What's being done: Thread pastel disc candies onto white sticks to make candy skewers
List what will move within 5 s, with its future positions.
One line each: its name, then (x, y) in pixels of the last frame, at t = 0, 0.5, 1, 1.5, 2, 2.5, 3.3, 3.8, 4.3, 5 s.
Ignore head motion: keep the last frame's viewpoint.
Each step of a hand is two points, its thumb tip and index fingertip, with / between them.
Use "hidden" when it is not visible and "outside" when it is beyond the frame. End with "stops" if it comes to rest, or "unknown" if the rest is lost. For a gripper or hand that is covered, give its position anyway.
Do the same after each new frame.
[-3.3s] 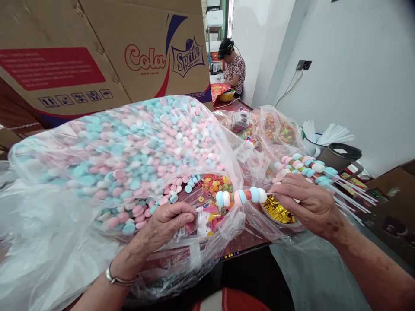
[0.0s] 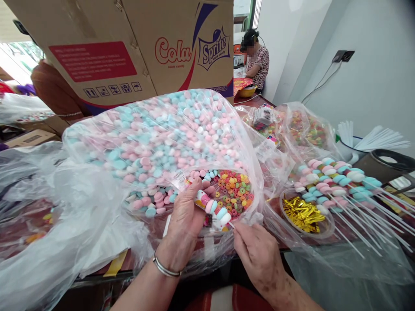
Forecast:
pastel candy skewer: (214, 208) (215, 207) (214, 201) (213, 203) (214, 203) (216, 205) (215, 198) (211, 194) (211, 210) (212, 238)
printed clear candy wrapper: (200, 197) (200, 196) (205, 192) (203, 194) (204, 193) (213, 200) (209, 191) (206, 188) (206, 207) (205, 242)
left hand: (201, 179)/(202, 179) (203, 180)/(204, 181) (211, 183)/(211, 184) (197, 171)/(200, 176) (202, 173)/(204, 180) (207, 184)/(214, 185) (222, 184)/(223, 194) (224, 188)/(226, 194) unknown
right hand: (241, 231)/(234, 233) (236, 229)/(230, 238) (230, 227)/(229, 242) (234, 227)/(232, 241) (229, 229)/(232, 245) (227, 218)/(227, 234) (233, 215)/(225, 222) (226, 208)/(218, 201) (230, 227)/(229, 231) (236, 229)/(227, 213)

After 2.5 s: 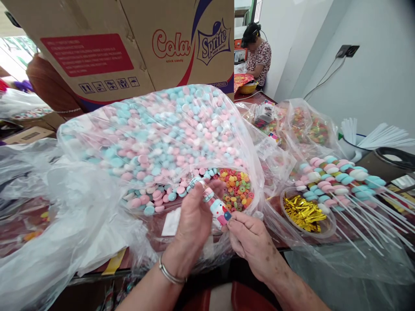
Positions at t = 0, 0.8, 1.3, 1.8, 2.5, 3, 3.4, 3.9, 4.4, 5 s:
pastel candy skewer: (214, 204) (213, 197) (209, 193) (209, 210) (210, 238) (220, 232) (228, 228) (256, 242) (236, 241) (217, 237)
printed clear candy wrapper: (211, 200) (207, 190) (204, 187) (204, 207) (203, 242) (216, 236) (226, 230) (254, 245) (234, 244) (212, 238)
gold twist tie: hidden hidden hidden hidden hidden hidden hidden (270, 215) (251, 208) hidden
left hand: (205, 183)/(212, 183) (221, 183)/(221, 193) (223, 187)/(225, 193) unknown
right hand: (225, 217)/(226, 234) (231, 214)/(224, 221) (225, 207)/(216, 200) (229, 227)/(228, 231) (234, 229)/(225, 212) (284, 198)/(278, 208) (305, 206)/(303, 209) (276, 201)/(270, 205) (256, 216)/(256, 229) (248, 232)/(247, 231)

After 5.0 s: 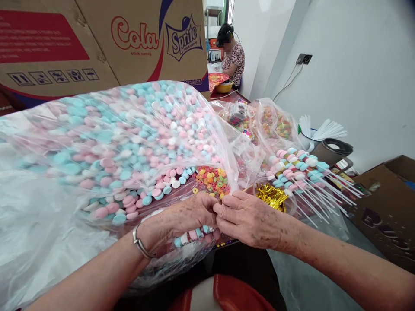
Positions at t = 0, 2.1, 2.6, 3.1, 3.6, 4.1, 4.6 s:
printed clear candy wrapper: hidden (170, 225) (185, 221) (175, 216) (178, 202) (190, 212) (200, 208)
right hand: (222, 225)/(222, 224) (179, 261)/(182, 277) (186, 259)/(190, 275) (199, 226)/(197, 234) (195, 192)/(194, 194) (203, 202)/(202, 210) (217, 198)/(223, 206)

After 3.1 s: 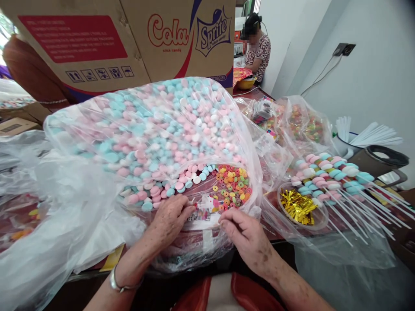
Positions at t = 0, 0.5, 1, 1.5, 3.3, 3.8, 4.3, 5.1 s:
printed clear candy wrapper: (200, 210) (204, 197) (218, 208) (227, 205) hidden (222, 207) (217, 210) (216, 224)
pastel candy skewer: hidden hidden hidden hidden (347, 163) (340, 161) (260, 195) (249, 209)
left hand: (194, 205)/(189, 215) (197, 195)/(193, 190) (215, 204)/(209, 215) (230, 202)/(223, 211) unknown
right hand: (223, 223)/(221, 230) (220, 189)/(217, 190) (229, 200)/(228, 207) (244, 198)/(249, 207) (360, 184)/(357, 185) (364, 188)/(355, 181) (306, 205)/(292, 198) (288, 207)/(277, 208)

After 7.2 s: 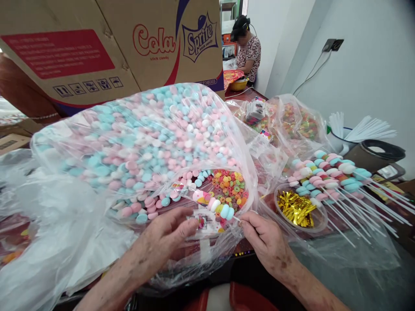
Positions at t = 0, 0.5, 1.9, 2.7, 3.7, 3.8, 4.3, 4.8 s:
printed clear candy wrapper: (201, 200) (188, 208) (191, 204) (191, 200) (190, 197) (191, 197) (188, 196) (195, 197)
pastel candy skewer: (214, 205) (198, 215) (200, 213) (201, 208) (201, 210) (201, 211) (206, 206) (208, 204)
left hand: (195, 222)/(199, 222) (180, 180)/(181, 183) (196, 180)/(192, 184) (189, 179)/(190, 183) (183, 175)/(193, 179) (188, 176)/(193, 180) (191, 179)/(194, 182) (190, 181)/(198, 183)
right hand: (243, 221)/(238, 231) (229, 236)/(221, 240) (219, 241)/(212, 246) (223, 230)/(221, 240) (222, 230)/(221, 246) (222, 231)/(221, 247) (228, 223)/(225, 236) (231, 219)/(230, 232)

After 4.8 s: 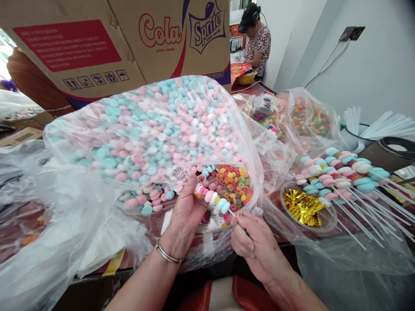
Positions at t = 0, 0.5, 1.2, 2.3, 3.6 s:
left hand: (194, 175)/(203, 177) (198, 173)/(202, 178) (203, 175)/(201, 180) (189, 172)/(203, 176) (218, 182)/(217, 189)
right hand: (235, 214)/(234, 227) (236, 224)/(229, 226) (231, 220)/(228, 236) (230, 223)/(226, 231) (227, 217)/(222, 220)

